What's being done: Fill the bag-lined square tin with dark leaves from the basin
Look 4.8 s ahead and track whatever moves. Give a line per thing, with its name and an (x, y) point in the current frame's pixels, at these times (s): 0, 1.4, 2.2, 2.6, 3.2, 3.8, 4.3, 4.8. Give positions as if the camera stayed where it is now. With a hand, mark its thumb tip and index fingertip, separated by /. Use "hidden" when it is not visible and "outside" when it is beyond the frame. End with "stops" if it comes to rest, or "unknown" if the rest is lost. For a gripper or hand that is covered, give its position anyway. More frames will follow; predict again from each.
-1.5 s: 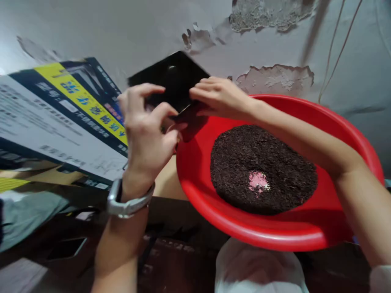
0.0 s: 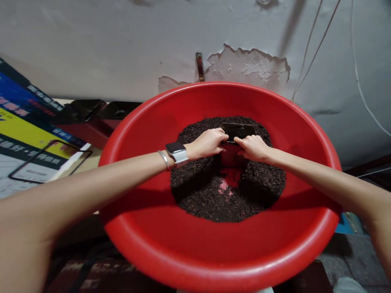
red square tin: (235, 155) (232, 162) (232, 162) (232, 162) (232, 162) (232, 162) (232, 162) (234, 169)
black tin lid: (238, 132) (262, 108) (261, 141) stops
clear plastic liner bag: hidden (234, 166) (228, 169) (236, 163) (236, 148) (249, 151) (238, 154) (235, 166)
left hand: (223, 149)/(222, 147) (217, 131)/(216, 136) (227, 145)/(230, 145) (232, 139)/(231, 141) (226, 135)/(224, 128) (225, 145)/(237, 146) (211, 162)/(214, 154) (219, 182)/(223, 159)
right hand: (241, 152)/(234, 142) (257, 115)/(261, 115) (236, 167)/(236, 167) (236, 156)/(234, 157) (239, 148)/(238, 149) (268, 135)/(273, 150) (254, 155)/(258, 147) (252, 177)/(240, 149)

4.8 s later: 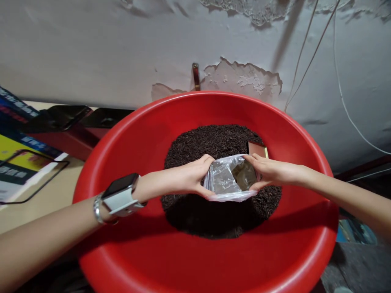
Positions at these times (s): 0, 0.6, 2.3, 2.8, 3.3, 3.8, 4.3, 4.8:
handful of dark leaves: hidden hidden hidden hidden hidden hidden (221, 141) (225, 133)
left hand: (217, 198)/(220, 171) (216, 197)/(219, 159) (226, 197)/(222, 156) (222, 200)/(223, 160) (197, 199)/(207, 176) (214, 141)/(204, 142) (219, 136)/(217, 137) (216, 120)/(216, 128)
right hand: (250, 190)/(237, 161) (252, 193)/(240, 154) (242, 160)/(242, 163) unknown

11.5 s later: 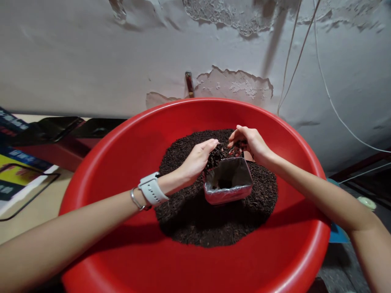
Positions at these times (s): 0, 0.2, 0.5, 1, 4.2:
left hand: (221, 140)/(218, 152) (223, 143)/(222, 153) (227, 148)/(224, 156) (233, 169)/(238, 167) (236, 178)/(240, 175)
right hand: (236, 126)/(230, 140) (237, 133)/(236, 141) (245, 150)/(247, 156) (247, 158)/(247, 158) (208, 149)/(184, 150)

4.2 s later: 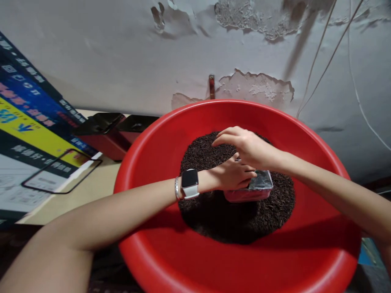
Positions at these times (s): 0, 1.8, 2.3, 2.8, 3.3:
left hand: (256, 178)/(259, 176) (250, 179)/(249, 179) (249, 179)/(250, 178) (248, 179)/(249, 178) (248, 153)/(251, 154)
right hand: (234, 149)/(213, 148) (263, 194)/(262, 174) (262, 191)/(258, 169) (263, 198)/(258, 173) (260, 180)/(257, 172)

